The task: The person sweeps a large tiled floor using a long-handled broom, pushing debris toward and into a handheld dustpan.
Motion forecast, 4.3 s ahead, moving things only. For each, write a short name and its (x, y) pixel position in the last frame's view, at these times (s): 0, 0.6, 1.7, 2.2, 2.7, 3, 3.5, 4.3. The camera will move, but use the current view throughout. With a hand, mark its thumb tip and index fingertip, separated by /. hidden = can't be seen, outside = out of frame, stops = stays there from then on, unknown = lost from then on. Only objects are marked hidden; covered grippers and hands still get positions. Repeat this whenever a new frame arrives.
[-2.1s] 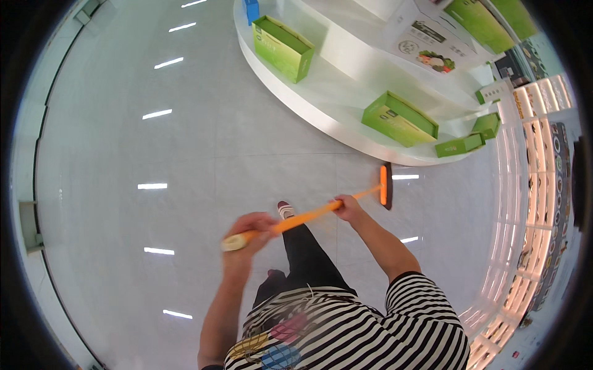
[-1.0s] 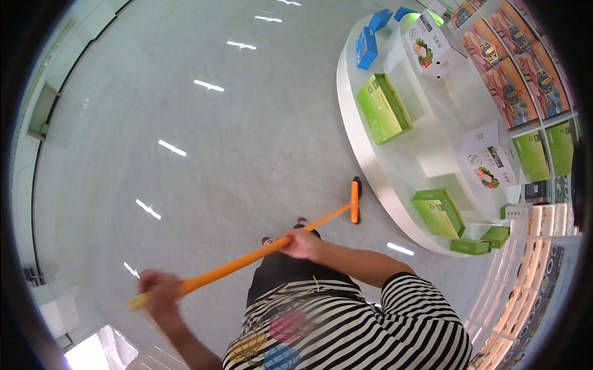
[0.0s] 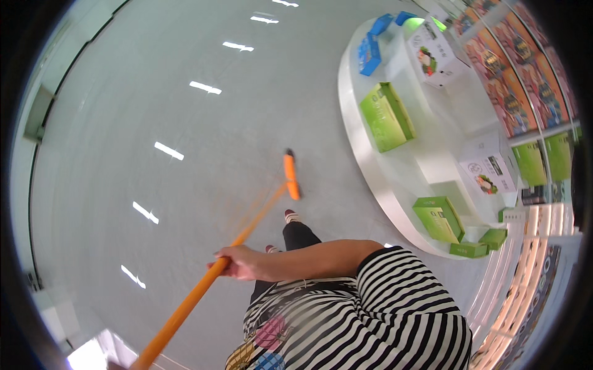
orange long-handled broom: (233, 247) (303, 112) (211, 110) (165, 133) (149, 95) (215, 77) (276, 11) outside
right hand: (216, 254)/(218, 255) (304, 138)/(301, 138) (196, 114)/(198, 117) (176, 156)/(177, 158) (157, 132)/(156, 135) (228, 99)/(229, 101) (278, 42)/(279, 46) (257, 18)/(256, 20)

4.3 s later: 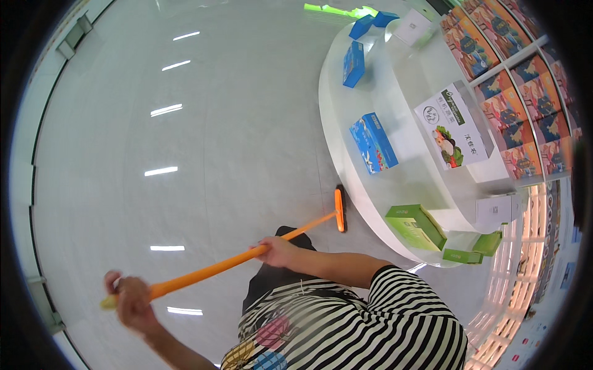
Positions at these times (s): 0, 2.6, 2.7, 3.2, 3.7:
orange long-handled broom: (253, 253) (306, 252) (311, 206) (284, 341) outside
left hand: (122, 293)/(116, 274) outside (329, 300)/(318, 299) outside outside
right hand: (259, 242)/(259, 243) (297, 241)/(298, 242) (302, 189)/(302, 188) (278, 307)/(280, 307) (252, 359)/(256, 359)

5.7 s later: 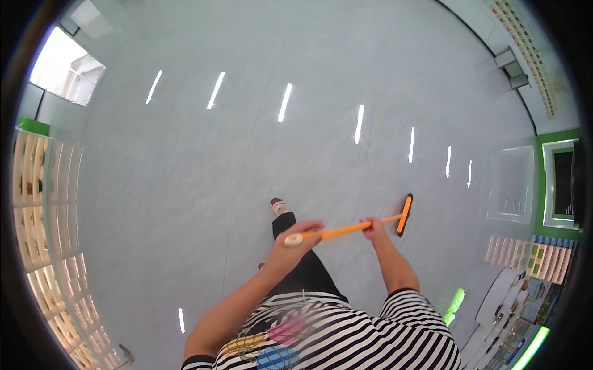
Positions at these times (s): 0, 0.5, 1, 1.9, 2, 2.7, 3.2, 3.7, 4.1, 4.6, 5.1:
orange long-handled broom: (357, 228) (189, 144) (164, 234) (129, 299) (126, 297) (218, 206) (86, 206) (86, 184) (184, 107) (88, 99) (88, 130)
left hand: (310, 235)/(313, 224) (47, 209)/(59, 199) unknown
right hand: (362, 215)/(360, 216) (196, 153)/(196, 157) (172, 232)/(173, 237) (148, 280)/(150, 282) (145, 279)/(146, 281) (251, 188)/(252, 191) (112, 219)/(115, 220) (106, 189)/(108, 195) (223, 109)/(226, 112) (101, 120)/(103, 125) (82, 135)/(83, 139)

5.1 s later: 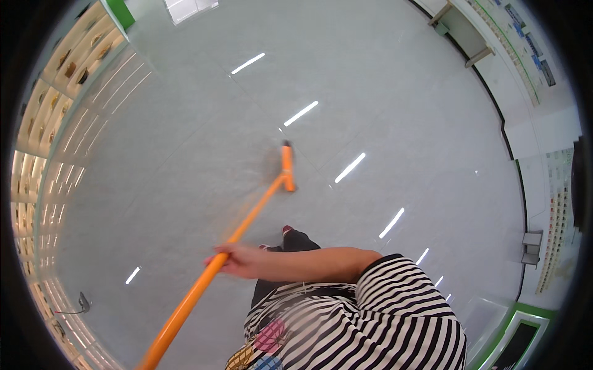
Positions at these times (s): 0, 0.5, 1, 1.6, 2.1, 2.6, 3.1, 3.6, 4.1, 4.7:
orange long-handled broom: (228, 246) (338, 186) (195, 99) (223, 114) (185, 108) (175, 199) (203, 199) (146, 253) (155, 215) (249, 247)
right hand: (216, 247)/(215, 251) (346, 184)/(345, 186) (196, 116)/(197, 123) (231, 125)/(232, 130) (195, 122)/(197, 127) (167, 200)/(169, 206) (236, 194)/(237, 195) (165, 249)/(168, 252) (156, 240)/(157, 233) (255, 258)/(254, 268)

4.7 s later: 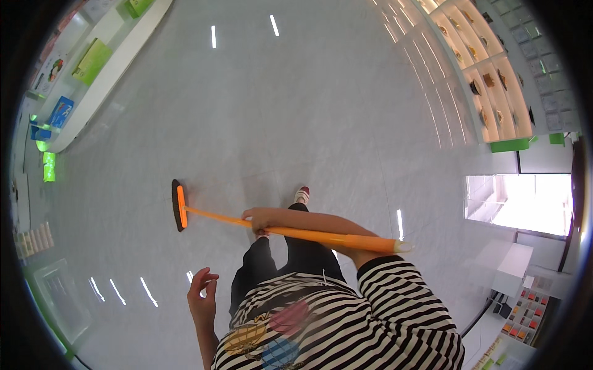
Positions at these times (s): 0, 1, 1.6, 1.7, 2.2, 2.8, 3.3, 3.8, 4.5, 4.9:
orange long-handled broom: (273, 230) (369, 163) (423, 161) (431, 164) (368, 96) (450, 173) (400, 71) (442, 118) (427, 68) (454, 126)
left hand: (214, 281)/(210, 269) (285, 175)/(287, 164) (266, 97)/(271, 89) (272, 88)/(277, 81) (315, 75)/(322, 71) (383, 75)/(388, 74) (365, 50)/(370, 49) (373, 25)/(378, 26) (403, 34)/(408, 36) (429, 55)/(433, 58)
right hand: (261, 233)/(247, 219) (375, 175)/(359, 156) (431, 175)/(421, 163) (437, 178)/(430, 166) (370, 102)/(366, 93) (457, 180)/(450, 177) (403, 73)/(400, 71) (444, 115)/(439, 122) (428, 66)/(427, 66) (457, 121)/(451, 129)

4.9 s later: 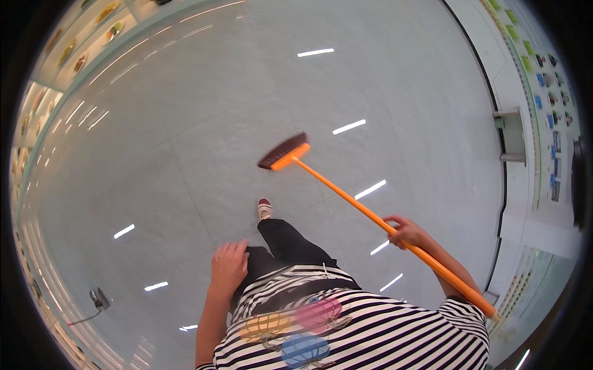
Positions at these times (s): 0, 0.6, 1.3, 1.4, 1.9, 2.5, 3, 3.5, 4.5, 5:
orange long-handled broom: (385, 227) (319, 177) (343, 163) (359, 174) (271, 34) outside outside outside outside (346, 60)
left hand: (246, 255)/(245, 243) (209, 229)/(210, 215) (168, 132)/(172, 121) (183, 118)/(189, 108) (190, 51)/(195, 44) (172, 8)/(175, 5) outside outside (194, 2)/(200, 0) (237, 14)/(244, 13)
right hand: (390, 239)/(383, 223) (322, 192)/(314, 172) (344, 175)/(342, 161) (363, 189)/(362, 176) (273, 38)/(272, 36) outside outside outside outside (346, 57)/(347, 65)

